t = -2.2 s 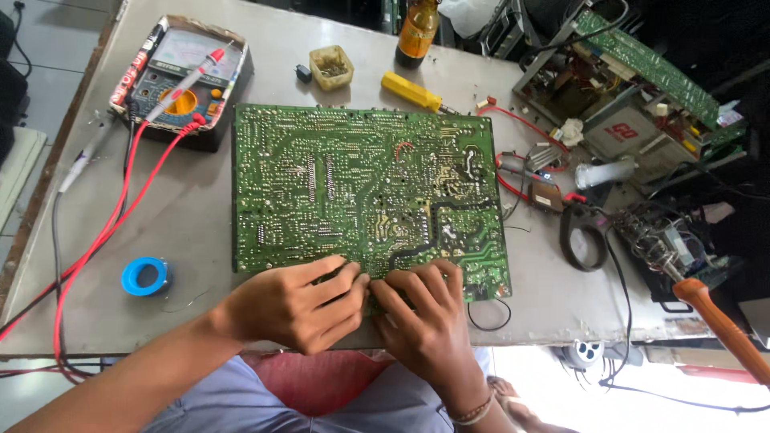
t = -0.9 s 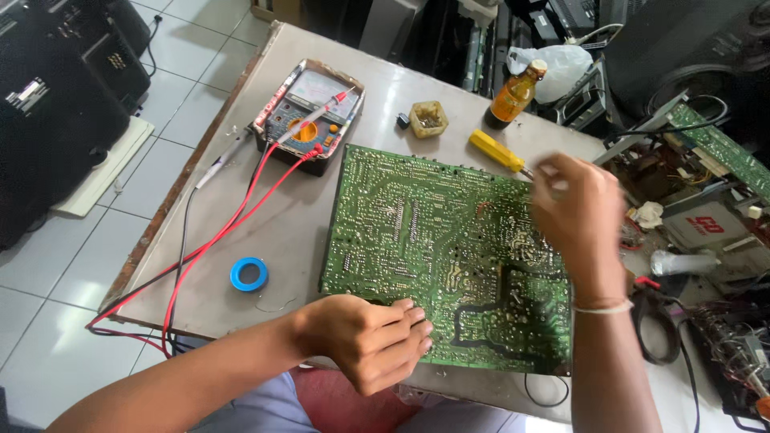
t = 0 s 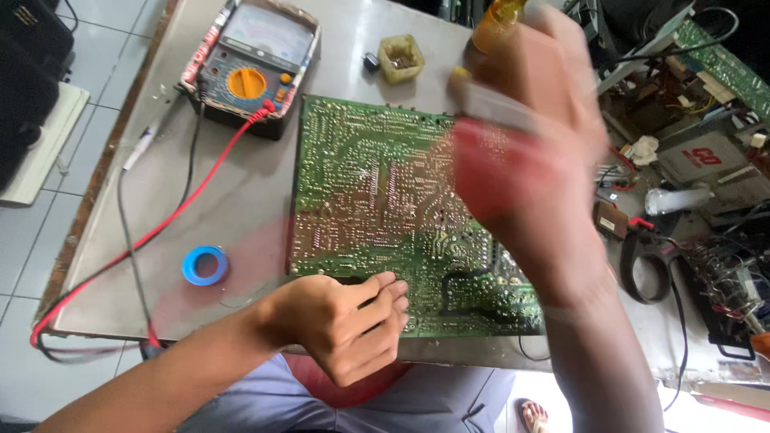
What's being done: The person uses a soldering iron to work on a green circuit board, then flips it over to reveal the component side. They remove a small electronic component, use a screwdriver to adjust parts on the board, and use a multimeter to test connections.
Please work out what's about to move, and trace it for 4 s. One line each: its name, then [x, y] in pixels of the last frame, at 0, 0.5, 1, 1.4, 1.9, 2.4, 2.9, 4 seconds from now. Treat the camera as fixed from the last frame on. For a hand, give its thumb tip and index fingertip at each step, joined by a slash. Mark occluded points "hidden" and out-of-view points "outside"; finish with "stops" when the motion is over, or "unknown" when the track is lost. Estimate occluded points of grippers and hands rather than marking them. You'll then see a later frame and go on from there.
red and grey multimeter probe: [505, 111] [508, 340] [512, 342] [512, 332] [510, 334] [514, 334] [476, 358] [442, 383]
left hand: [400, 318]/[396, 321] [414, 308]/[400, 315] [403, 326]/[407, 310] [403, 333]/[405, 311] [408, 329]/[403, 313] [401, 331]/[405, 310] [404, 331]/[403, 310] [411, 325]/[406, 311]
right hand: [457, 79]/[472, 93] [456, 322]/[461, 315] [439, 313]/[456, 320] [440, 309]/[456, 318] [440, 307]/[457, 319] [439, 308]/[458, 319] [433, 320]/[448, 338] [417, 328]/[425, 334]

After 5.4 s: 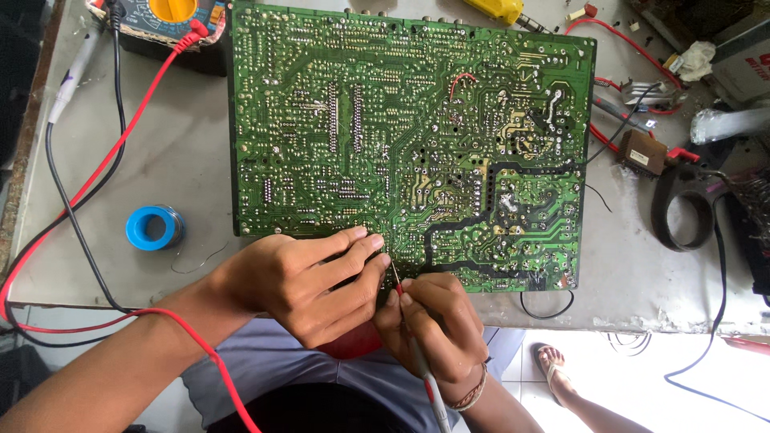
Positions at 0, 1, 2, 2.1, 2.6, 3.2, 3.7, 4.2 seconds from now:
red and grey multimeter probe: [420, 361] [421, 360] [421, 361] [419, 361] [418, 363] [400, 367] [388, 364] [401, 365]

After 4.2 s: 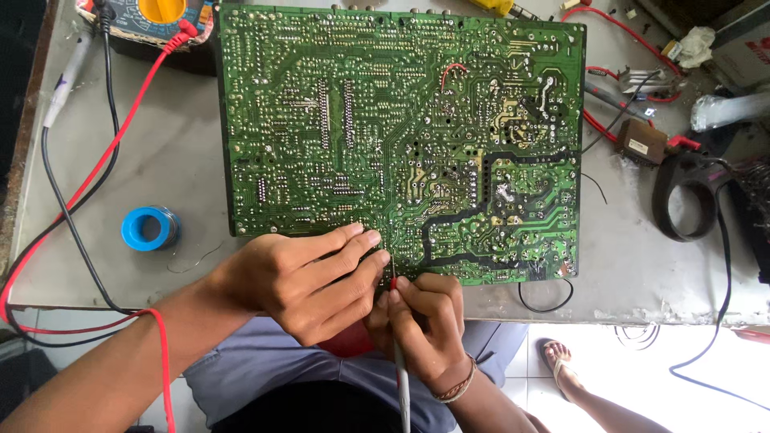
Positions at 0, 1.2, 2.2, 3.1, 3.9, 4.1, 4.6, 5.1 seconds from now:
left hand: [377, 287]/[371, 271] [373, 282]/[366, 274] [378, 275]/[362, 272] [377, 273]/[362, 270] stops

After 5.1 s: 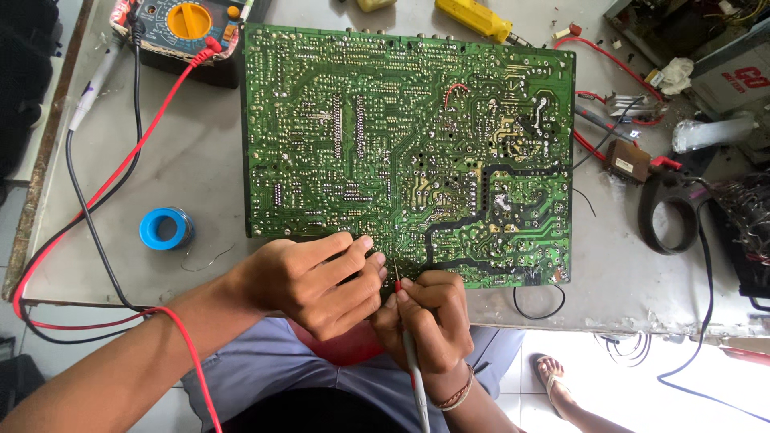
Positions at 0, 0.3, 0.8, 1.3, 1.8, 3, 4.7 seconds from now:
red and grey multimeter probe: [411, 358] [415, 361] [440, 360] [314, 216] hidden [199, 147] [199, 147]
blue solder wire spool: [165, 229] [165, 229] [165, 229] [165, 229] [165, 229] [165, 229] [174, 269]
orange-handled soldering iron: hidden hidden hidden outside outside outside [634, 263]
left hand: [386, 270]/[372, 271] [382, 280]/[368, 278] [375, 269]/[371, 275] [322, 357]/[292, 314] [201, 341]/[225, 342] [143, 268]/[187, 221] [169, 267]/[214, 262]
right hand: [401, 292]/[402, 301] [398, 304]/[405, 304] [423, 301]/[431, 302] [301, 144]/[276, 128] [217, 146]/[214, 146] outside [662, 289]/[661, 303]

